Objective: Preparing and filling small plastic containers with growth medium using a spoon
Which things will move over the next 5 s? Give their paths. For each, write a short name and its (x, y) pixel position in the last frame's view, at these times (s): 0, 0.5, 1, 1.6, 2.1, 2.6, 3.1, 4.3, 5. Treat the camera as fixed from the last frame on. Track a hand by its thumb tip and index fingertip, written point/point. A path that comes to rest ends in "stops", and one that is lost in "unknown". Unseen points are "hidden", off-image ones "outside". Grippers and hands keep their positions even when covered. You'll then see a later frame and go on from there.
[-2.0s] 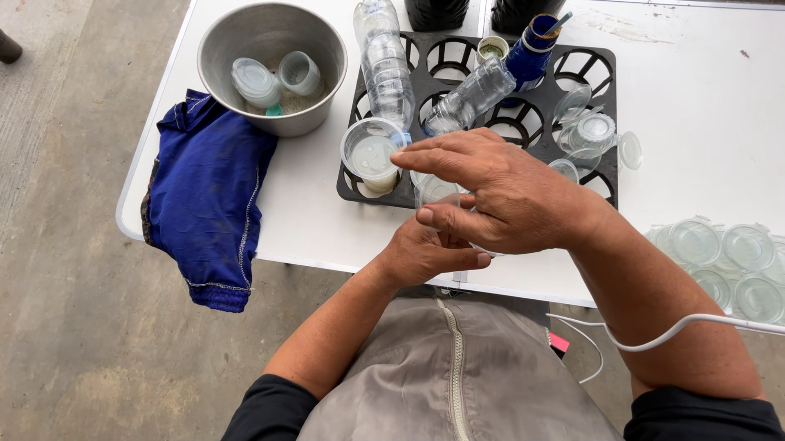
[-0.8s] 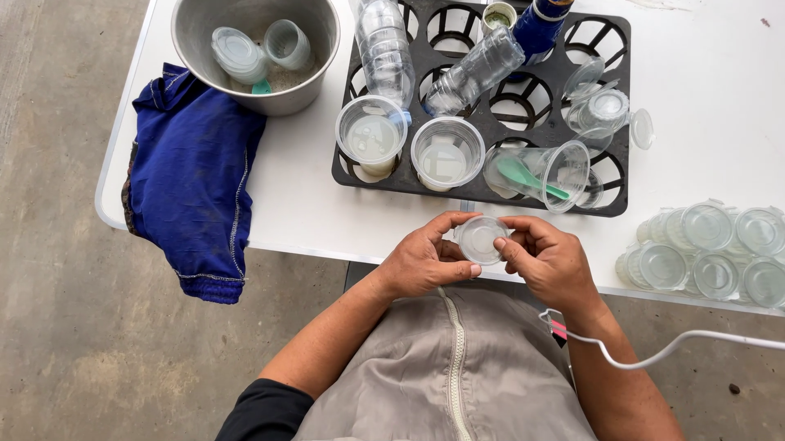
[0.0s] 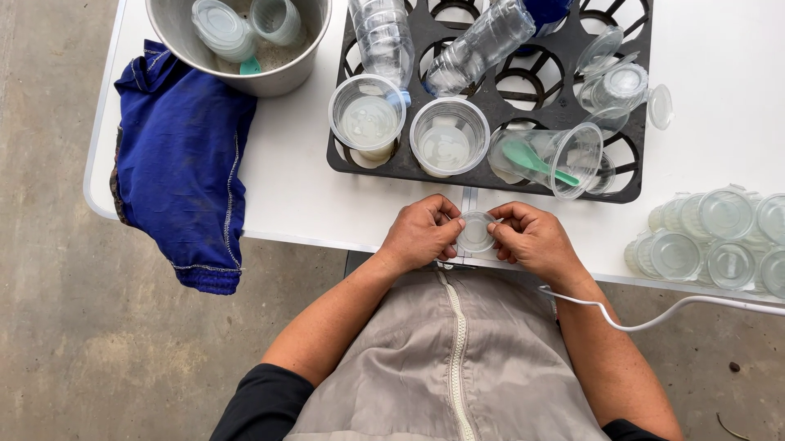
left hand: (462, 222)/(461, 222) (467, 218)/(458, 226) (473, 215)/(460, 226) (463, 225)/(462, 224) (467, 243)/(468, 219) (474, 244)/(469, 221) (461, 234)/(467, 218) (461, 234)/(463, 222) (471, 245)/(464, 222)
right hand: (492, 230)/(488, 220) (491, 225)/(488, 222) (488, 220)/(488, 224) (495, 229)/(488, 223) (489, 243)/(488, 216) (483, 245)/(487, 215) (493, 238)/(488, 217) (496, 234)/(486, 218) (485, 245)/(486, 216)

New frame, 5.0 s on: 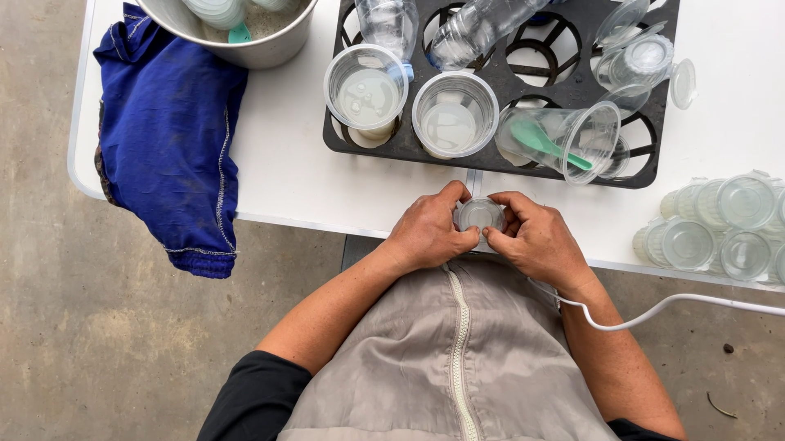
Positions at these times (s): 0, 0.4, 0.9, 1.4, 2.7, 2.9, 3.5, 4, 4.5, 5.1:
small clear lidded container: (480, 219) (481, 221) (475, 221) (551, 252) outside outside stops
small clear lidded container: (646, 58) (646, 58) (646, 58) (646, 58) (646, 58) (646, 58) (650, 56) (607, 212) (473, 244) (415, 204)
left hand: (474, 233)/(468, 209) (469, 203)/(465, 207) (467, 229)/(465, 209) (476, 218)/(466, 209) (466, 219)/(466, 210) (468, 217)/(465, 210) (463, 222)/(464, 210) (482, 267)/(486, 205) (482, 280)/(481, 198) (431, 231)/(415, 177)
right hand: (488, 233)/(490, 203) (496, 204)/(491, 205) (494, 224)/(490, 209) (585, 256)/(572, 232) outside (698, 105)/(692, 87) (695, 92)/(688, 95) (707, 140)/(704, 141) (497, 189)/(501, 189) (578, 152)/(586, 153)

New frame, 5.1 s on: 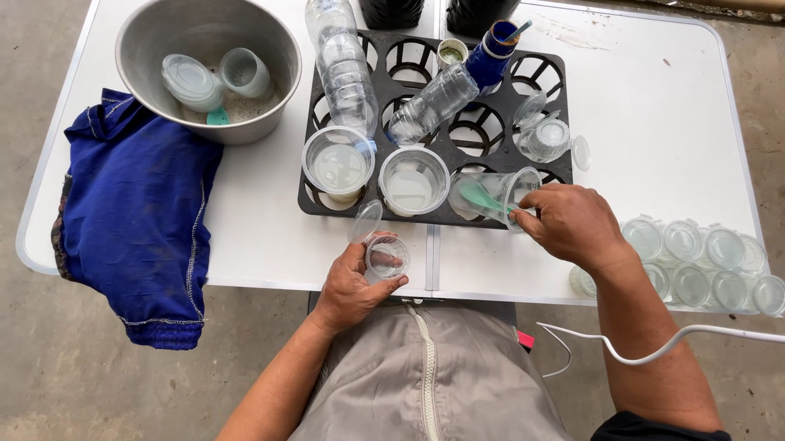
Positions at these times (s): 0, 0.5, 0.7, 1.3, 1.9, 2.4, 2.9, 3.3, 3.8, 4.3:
small clear lidded container: (388, 257) (380, 255) (380, 253) (381, 253) (379, 254) (377, 252) (378, 253) (378, 252) (381, 251) (378, 233)
green plastic spoon: (488, 201) (491, 207) (508, 206) (538, 201) (576, 182) (433, 171) (416, 182) (418, 184) (438, 171) (422, 204)
left hand: (404, 281)/(386, 234) (398, 276)/(381, 232) (397, 277)/(382, 233) (397, 276)/(385, 233) (396, 279)/(381, 233) (395, 277)/(378, 228) (396, 275)/(379, 229) (397, 275)/(381, 228) (398, 276)/(382, 231) (403, 255)/(376, 209)
right hand: (516, 207)/(522, 207) (522, 210)/(528, 211) (544, 211)/(554, 215) (573, 216)/(579, 222) (621, 204)/(625, 185) (463, 144)/(459, 147) (433, 152)/(437, 159) (439, 151)/(440, 158) (469, 141)/(469, 151) (453, 166)/(451, 173)

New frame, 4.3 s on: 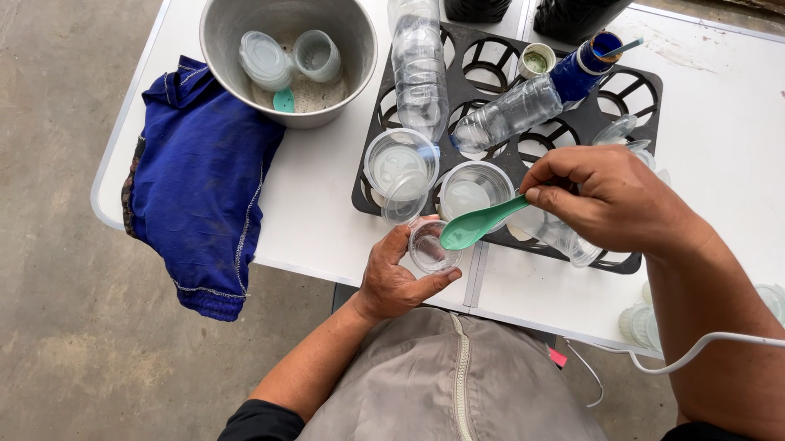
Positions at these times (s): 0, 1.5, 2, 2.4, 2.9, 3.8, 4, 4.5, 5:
green plastic spoon: (483, 220) (475, 194) (474, 199) (492, 191) (453, 212) (448, 224) (444, 228) (442, 243) (444, 244)
left hand: (456, 273)/(435, 221) (445, 257)/(413, 222) (447, 252)/(419, 219) (447, 257)/(421, 217) (447, 256)/(422, 215) (446, 256)/(420, 213) (445, 256)/(418, 214) (445, 258)/(418, 218) (445, 259)/(420, 221)
right hand: (530, 191)/(525, 198) (519, 172)/(510, 174) (504, 175)/(503, 182) (540, 168)/(534, 174) (497, 193)/(495, 196) (484, 227)/(479, 230) (485, 231)/(474, 233) (478, 230)/(478, 200) (549, 266)/(584, 176)

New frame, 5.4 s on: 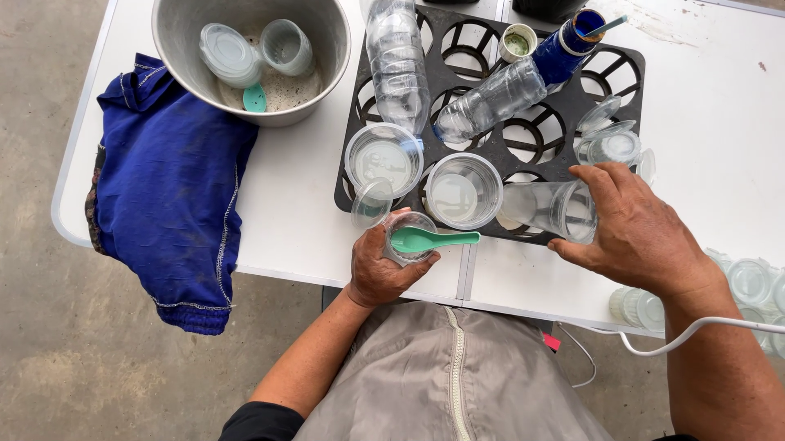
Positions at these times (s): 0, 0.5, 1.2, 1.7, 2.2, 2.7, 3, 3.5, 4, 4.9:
nearly empty clear plastic cup: (552, 208) (537, 200) (580, 156) (559, 112) (542, 118) (550, 125) stops
right hand: (555, 246)/(577, 169) (536, 235)/(538, 148) (572, 193)/(593, 96) (546, 142)/(578, 61) (518, 130)/(546, 68) (473, 164)/(452, 160) (483, 157)/(474, 157) (500, 157)/(484, 160) (502, 164)/(490, 168) (500, 181)/(479, 167)

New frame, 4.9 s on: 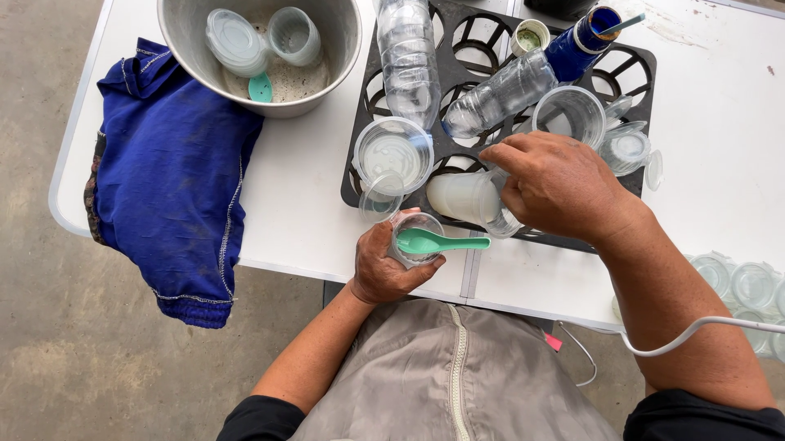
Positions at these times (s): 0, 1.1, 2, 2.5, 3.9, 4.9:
small clear lidded container: (418, 240) (433, 252) (434, 244) stops
green plastic spoon: (440, 243) (461, 256) (548, 205) (515, 208) (489, 231) (475, 246)
left hand: (443, 259)/(415, 214) (457, 271)/(429, 226) (456, 262)/(430, 221) stops
right hand: (511, 177)/(491, 163) (481, 271)/(505, 262) (597, 219)/(593, 215) (548, 208)/(548, 225) (531, 230)/(537, 243) (525, 253)/(519, 254)

